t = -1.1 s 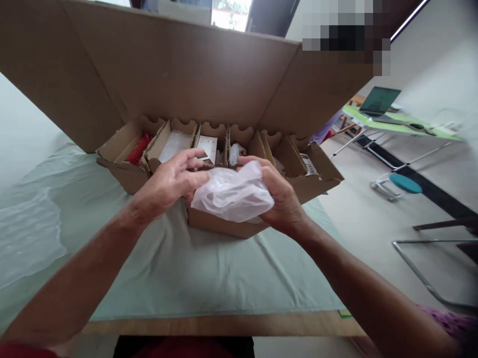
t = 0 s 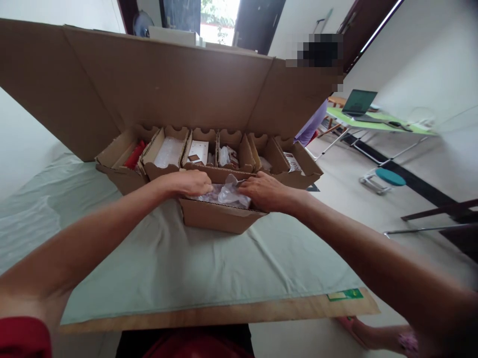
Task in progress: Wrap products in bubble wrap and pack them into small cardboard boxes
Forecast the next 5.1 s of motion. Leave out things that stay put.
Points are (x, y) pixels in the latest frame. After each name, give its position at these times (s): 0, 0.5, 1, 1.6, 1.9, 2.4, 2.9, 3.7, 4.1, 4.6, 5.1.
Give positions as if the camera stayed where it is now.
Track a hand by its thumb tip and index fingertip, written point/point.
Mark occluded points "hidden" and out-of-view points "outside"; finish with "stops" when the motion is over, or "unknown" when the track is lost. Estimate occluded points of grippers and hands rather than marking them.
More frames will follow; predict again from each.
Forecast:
translucent white plastic bag: (226, 194) (222, 195) (223, 198) (224, 194) (225, 194) (225, 199) (217, 190) (246, 181) (230, 194) (240, 197) (205, 191)
left hand: (211, 191)/(208, 202) (208, 204)/(213, 196) (197, 202)/(202, 198) (200, 184)/(208, 179) (202, 186)/(213, 191) (211, 200)/(224, 197) (168, 190)/(170, 185) (191, 186)/(195, 192) (207, 188)/(211, 192) (214, 202)/(223, 198) (194, 167)/(205, 161)
right hand: (247, 198)/(239, 196) (233, 194)/(237, 191) (242, 206)/(251, 204) (259, 198)/(260, 200) (258, 195)/(255, 197) (243, 201)/(236, 202) (264, 197)/(250, 200) (201, 198)/(195, 200) (249, 197)/(241, 194) (258, 194)/(251, 182) (202, 185)/(195, 179)

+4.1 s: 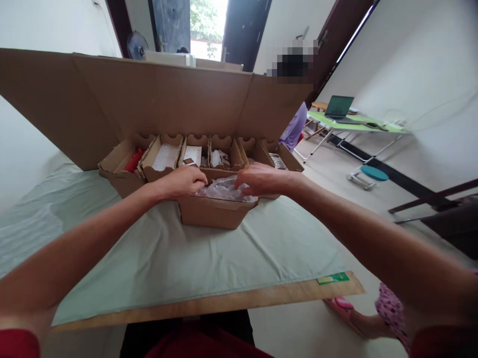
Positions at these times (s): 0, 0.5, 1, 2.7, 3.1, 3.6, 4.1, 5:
translucent white plastic bag: (223, 190) (232, 193) (200, 189) (206, 189) (213, 193) (207, 191) stops
left hand: (202, 185)/(206, 189) (210, 199)/(218, 196) (189, 167)/(199, 163) (199, 183)/(202, 182) (203, 201)/(206, 196) (209, 188)/(220, 185) (207, 185)/(217, 177) (192, 217)/(187, 201)
right hand: (239, 191)/(233, 190) (247, 189)/(241, 180) (198, 183)/(191, 178) (215, 194)/(208, 183) (216, 200)/(212, 195) (239, 185)/(232, 179) (278, 200)/(270, 194) (230, 223)/(234, 209)

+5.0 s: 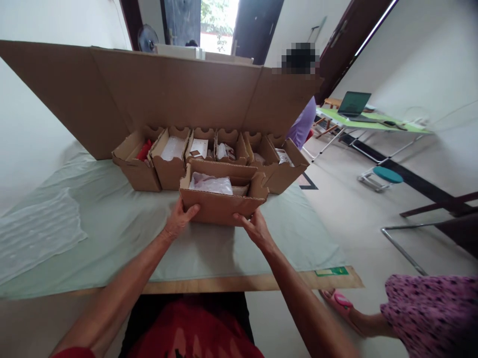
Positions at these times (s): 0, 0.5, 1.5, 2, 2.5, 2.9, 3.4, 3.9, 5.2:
translucent white plastic bag: (211, 184) (190, 170) (200, 168) (79, 215) (86, 197) (86, 168) (99, 155) stops
small cardboard box with snack packets: (221, 197) (201, 191) (218, 194) (93, 217) (86, 202) (89, 176) (100, 164) (99, 163) (104, 170)
left hand: (197, 203)/(193, 190) (175, 208)/(170, 186) (179, 221)/(171, 187) (97, 253)/(64, 242) unknown
right hand: (233, 211)/(238, 199) (226, 216)/(234, 195) (234, 216)/(240, 198) (137, 213)/(136, 194) (114, 192)/(107, 176) (127, 202)/(123, 193) (143, 187)/(134, 181) (131, 162)/(133, 165) (176, 187)/(169, 183)

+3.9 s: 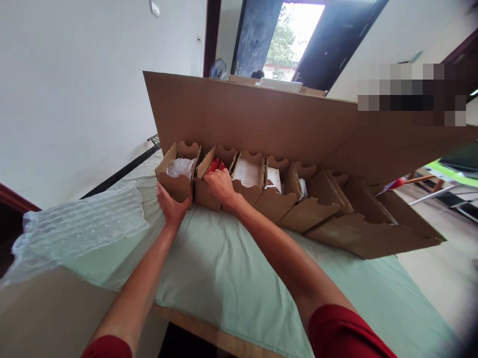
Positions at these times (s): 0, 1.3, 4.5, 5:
bubble wrap pouch: hidden hidden (408, 201) outside
left hand: (191, 196)/(158, 182) (183, 209)/(157, 193) unknown
right hand: (207, 182)/(205, 184) (253, 224)/(244, 216) (428, 193)/(417, 196) (369, 249)/(359, 253)

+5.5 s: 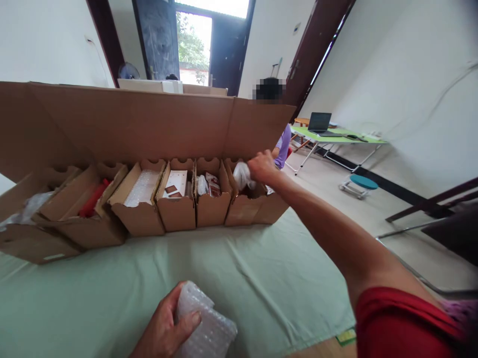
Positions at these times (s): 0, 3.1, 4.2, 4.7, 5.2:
bubble wrap pouch: (205, 323) outside outside outside outside
white bubble wrap sheet: (143, 187) (143, 187) (123, 170) (33, 337) (33, 314)
left hand: (200, 310)/(200, 303) (89, 356)/(109, 321) outside/(64, 331) outside/(42, 344) outside/(14, 335)
right hand: (246, 174)/(247, 174) (180, 149)/(183, 155) (123, 161)/(129, 164) (76, 196)/(80, 202) (67, 179)/(74, 184)

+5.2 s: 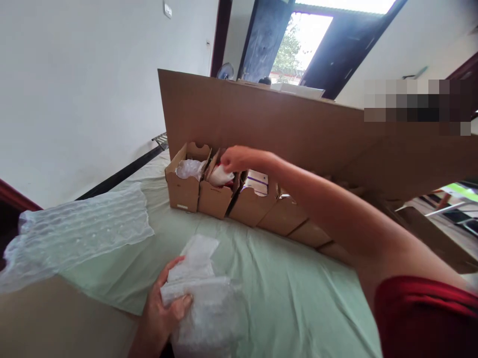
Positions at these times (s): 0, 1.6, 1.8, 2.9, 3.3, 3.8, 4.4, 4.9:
translucent white plastic bag: (190, 169) (188, 142) (118, 92) (120, 190) (129, 201) stops
bubble wrap pouch: (208, 313) (97, 167) (140, 212) (124, 275) (124, 275) (120, 272) (126, 259) (119, 261)
large air-cushion wrap sheet: (78, 231) (78, 231) (78, 231) (61, 227) (54, 234) stops
left hand: (191, 287)/(183, 260) (108, 175)/(110, 162) (154, 213)/(165, 200) (24, 246)/(13, 243) (28, 250)/(10, 243) (124, 219)/(121, 202) (123, 226)/(121, 205) (85, 269)/(72, 264)
right hand: (232, 164)/(230, 168) (197, 134)/(198, 128) (150, 96)/(151, 77) (122, 220)/(130, 196) (147, 230)/(149, 213) (153, 268)/(156, 253) (171, 265)/(169, 249) outside/(279, 346)

